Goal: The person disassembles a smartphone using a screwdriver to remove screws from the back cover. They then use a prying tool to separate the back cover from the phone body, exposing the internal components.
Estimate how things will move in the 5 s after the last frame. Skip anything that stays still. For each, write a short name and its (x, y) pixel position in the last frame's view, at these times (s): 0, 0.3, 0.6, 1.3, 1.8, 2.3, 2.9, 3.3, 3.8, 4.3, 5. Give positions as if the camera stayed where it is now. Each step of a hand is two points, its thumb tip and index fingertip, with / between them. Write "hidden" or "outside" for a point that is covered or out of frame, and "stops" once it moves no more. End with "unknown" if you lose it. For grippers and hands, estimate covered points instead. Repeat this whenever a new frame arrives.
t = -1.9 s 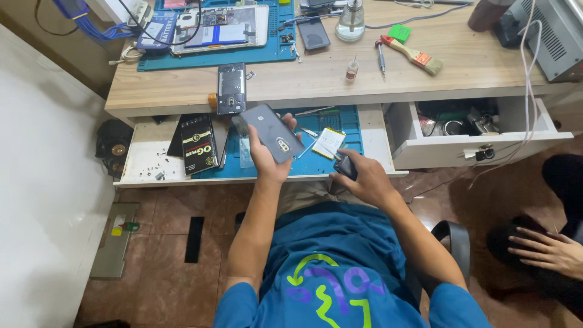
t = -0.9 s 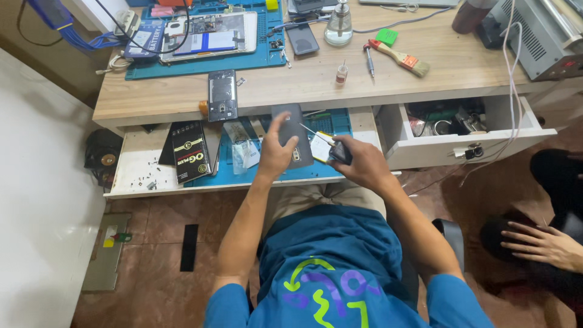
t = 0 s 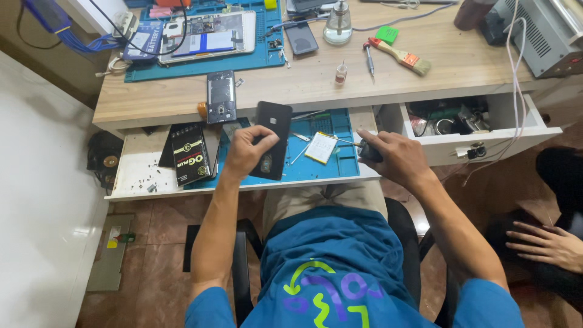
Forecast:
black phone back cover: (271, 138) (311, 144) (316, 142) (319, 137) (319, 134) (297, 133) (299, 134) (302, 137) stops
black electric screwdriver tool with thin metal shaft: (369, 152) (351, 138) (346, 132) (350, 132) (351, 132) (346, 150) (340, 164) stops
left hand: (276, 142)/(279, 144) (314, 146)/(317, 152) (299, 153)/(297, 154) (286, 151)/(277, 167) (283, 152)/(282, 135) (282, 141)/(291, 134) (283, 142)/(293, 136) (284, 144)/(296, 138) stops
right hand: (367, 164)/(360, 137) (331, 142)/(344, 117) (329, 138)/(340, 115) (331, 135)/(346, 115) (335, 134)/(350, 115) (338, 163)/(344, 145) (336, 180)/(339, 158) stops

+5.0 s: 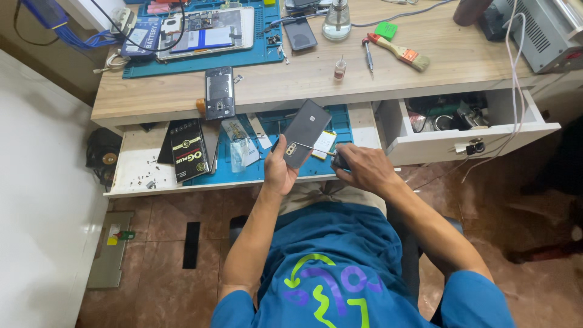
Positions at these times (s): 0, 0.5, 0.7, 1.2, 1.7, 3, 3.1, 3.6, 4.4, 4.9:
black phone back cover: (305, 134) (307, 142) (307, 144) (308, 145) (309, 151) (309, 164) stops
left hand: (282, 139)/(297, 134) (277, 136)/(300, 139) (277, 136)/(301, 141) (279, 135)/(304, 145) (274, 144)/(297, 154) (278, 136)/(294, 146) (283, 140)/(294, 148) (285, 135)/(294, 142) (294, 138)/(293, 147) (294, 132)/(293, 144)

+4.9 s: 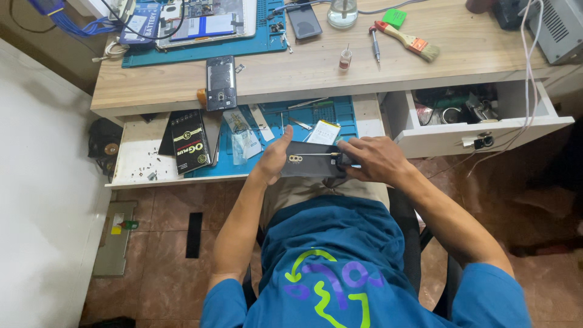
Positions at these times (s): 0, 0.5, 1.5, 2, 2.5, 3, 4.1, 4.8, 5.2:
black phone back cover: (312, 160) (307, 151) (310, 151) (311, 152) (311, 151) (301, 125) stops
left hand: (296, 126)/(295, 137) (267, 126)/(284, 143) (274, 127)/(291, 143) (279, 133)/(286, 143) (280, 128)/(284, 140) (259, 129)/(285, 132) (263, 132)/(290, 132) stops

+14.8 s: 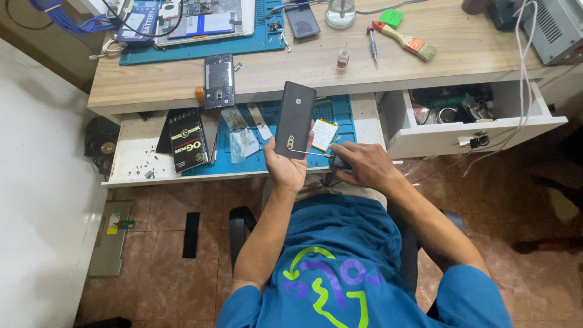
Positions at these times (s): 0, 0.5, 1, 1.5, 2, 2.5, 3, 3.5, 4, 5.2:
black phone back cover: (295, 120) (296, 120) (291, 121) (292, 124) (292, 124) (291, 125) (291, 125) (289, 125) (288, 128) (284, 139)
black electric screwdriver tool with thin metal shaft: (339, 160) (338, 161) (338, 161) (336, 159) (341, 156) (342, 158) (336, 161) (338, 161) (350, 146) (352, 152)
left hand: (273, 142)/(289, 123) (275, 142)/(289, 124) (270, 142)/(284, 123) (272, 144)/(286, 127) (270, 144)/(284, 128) (269, 143)/(283, 128) (268, 144)/(284, 129) (266, 143)/(281, 128) (265, 145)/(280, 133) (261, 135)/(267, 135)
right hand: (336, 177)/(333, 154) (334, 176)/(331, 154) (333, 177)/(333, 154) (335, 176)/(331, 152) (340, 170)/(337, 148) (340, 172)/(338, 152) (333, 177)/(330, 153) (337, 178)/(331, 154) (345, 161)/(346, 139) (346, 166)/(345, 140)

